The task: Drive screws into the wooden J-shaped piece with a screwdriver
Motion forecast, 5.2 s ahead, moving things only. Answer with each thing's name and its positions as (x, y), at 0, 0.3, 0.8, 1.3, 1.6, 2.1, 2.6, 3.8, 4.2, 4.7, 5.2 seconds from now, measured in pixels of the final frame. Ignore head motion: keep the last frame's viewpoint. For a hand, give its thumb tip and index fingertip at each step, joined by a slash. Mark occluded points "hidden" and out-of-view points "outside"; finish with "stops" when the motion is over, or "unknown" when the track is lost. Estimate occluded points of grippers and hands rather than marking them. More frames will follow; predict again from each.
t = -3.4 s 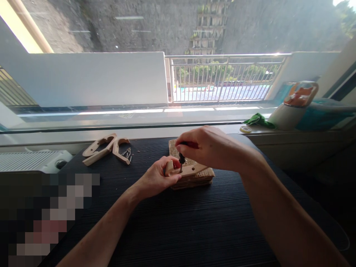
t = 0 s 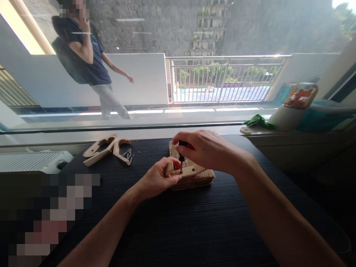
left hand: (181, 177)/(180, 168) (181, 177)/(180, 168) (181, 177)/(180, 168) (180, 177)/(179, 171) (181, 177)/(180, 168) (181, 177)/(180, 169) (181, 176)/(180, 167) (181, 186)/(185, 166) (179, 183)/(184, 166) (186, 179)/(183, 164) (187, 180)/(183, 170)
right hand: (180, 146)/(174, 146) (180, 146)/(180, 148) (177, 146)/(179, 150) (173, 151)/(176, 158) (177, 142)/(181, 148) (174, 144)/(181, 150) (176, 148)/(178, 151) (175, 148)/(175, 149) (177, 149)/(179, 151) (178, 150)/(181, 151) (181, 151)/(184, 153)

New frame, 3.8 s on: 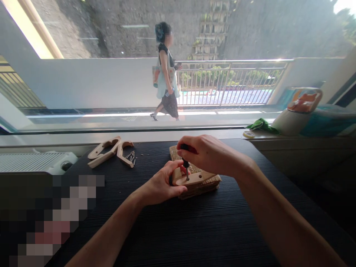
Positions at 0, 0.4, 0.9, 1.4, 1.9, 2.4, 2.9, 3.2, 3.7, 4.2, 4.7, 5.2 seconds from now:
left hand: (185, 190)/(189, 170) (183, 187)/(188, 169) (190, 183)/(187, 167) (191, 184)/(187, 174) (191, 184)/(186, 176) (191, 185)/(187, 175) (190, 184)/(186, 176) (191, 185)/(187, 176) (191, 185)/(187, 176) (190, 184)/(187, 176) (191, 184)/(185, 180) (191, 184)/(184, 182)
right hand: (181, 152)/(180, 153) (182, 153)/(183, 155) (183, 154)/(185, 155) (186, 155)/(189, 157) (185, 155)/(191, 157) (188, 152)/(189, 156) (186, 160)/(184, 165) (187, 151)/(189, 156) (186, 154)/(189, 158) (188, 155)/(188, 158) (183, 164)/(182, 168) (183, 159)/(185, 165)

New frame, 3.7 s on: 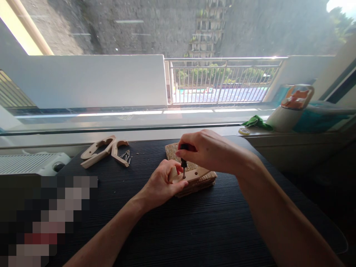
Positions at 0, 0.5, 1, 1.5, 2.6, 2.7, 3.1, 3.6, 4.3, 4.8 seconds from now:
wooden J-shaped piece: (190, 176) (190, 175) (189, 177) (189, 177) (190, 175) (190, 176) (190, 176) (190, 175) (189, 175) (183, 179)
left hand: (186, 182)/(182, 173) (185, 182)/(182, 174) (186, 182)/(180, 177) (186, 181)/(179, 180) (186, 182)/(182, 174) (186, 182)/(182, 175) (186, 182)/(182, 174) (186, 181)/(180, 175) stops
right hand: (179, 152)/(183, 155) (182, 153)/(182, 156) (176, 162)/(175, 166) (176, 156)/(178, 162) (180, 146)/(188, 153) (181, 147)/(184, 155) (179, 149)/(184, 154) (180, 159)/(178, 162) (179, 159)/(178, 162) (180, 165)/(181, 168)

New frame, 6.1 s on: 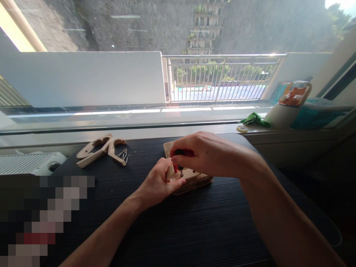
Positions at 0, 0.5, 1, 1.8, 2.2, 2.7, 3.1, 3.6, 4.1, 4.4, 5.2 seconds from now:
black and red screwdriver: (181, 156) (182, 155) (183, 155) (180, 156) (173, 164) (171, 173) (175, 163) (176, 161) (175, 166) (178, 159) (183, 160)
right hand: (176, 159)/(176, 162) (178, 148)/(185, 156) (177, 146)/(183, 152) (175, 148)/(181, 152) (169, 159)/(180, 164) (172, 168)/(178, 172) (170, 156)/(178, 158) (170, 153)/(179, 158) (173, 158)/(181, 164) (172, 149)/(182, 154) (179, 143)/(191, 151)

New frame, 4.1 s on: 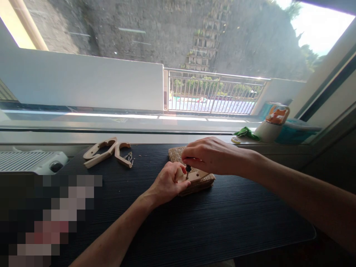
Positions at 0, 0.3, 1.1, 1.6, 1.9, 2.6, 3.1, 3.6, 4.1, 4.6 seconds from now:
right hand: (189, 159)/(193, 166) (186, 152)/(192, 157) (189, 148)/(198, 156) (183, 155)/(191, 160) (187, 153)/(194, 155) (186, 157)/(193, 160) (189, 158)/(192, 163) stops

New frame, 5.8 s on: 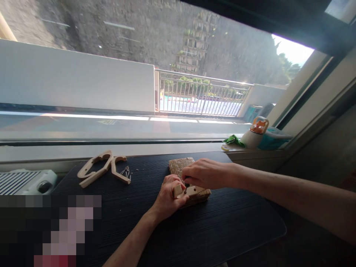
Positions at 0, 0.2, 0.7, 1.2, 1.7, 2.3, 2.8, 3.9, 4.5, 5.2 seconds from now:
right hand: (186, 180)/(188, 183) (181, 175)/(186, 176) (185, 181)/(189, 184) (190, 181)/(192, 182) (187, 176)/(192, 178) (186, 172)/(192, 176) (184, 179)/(189, 182) (186, 181)/(192, 183) (185, 179)/(193, 181) (187, 180)/(194, 181)

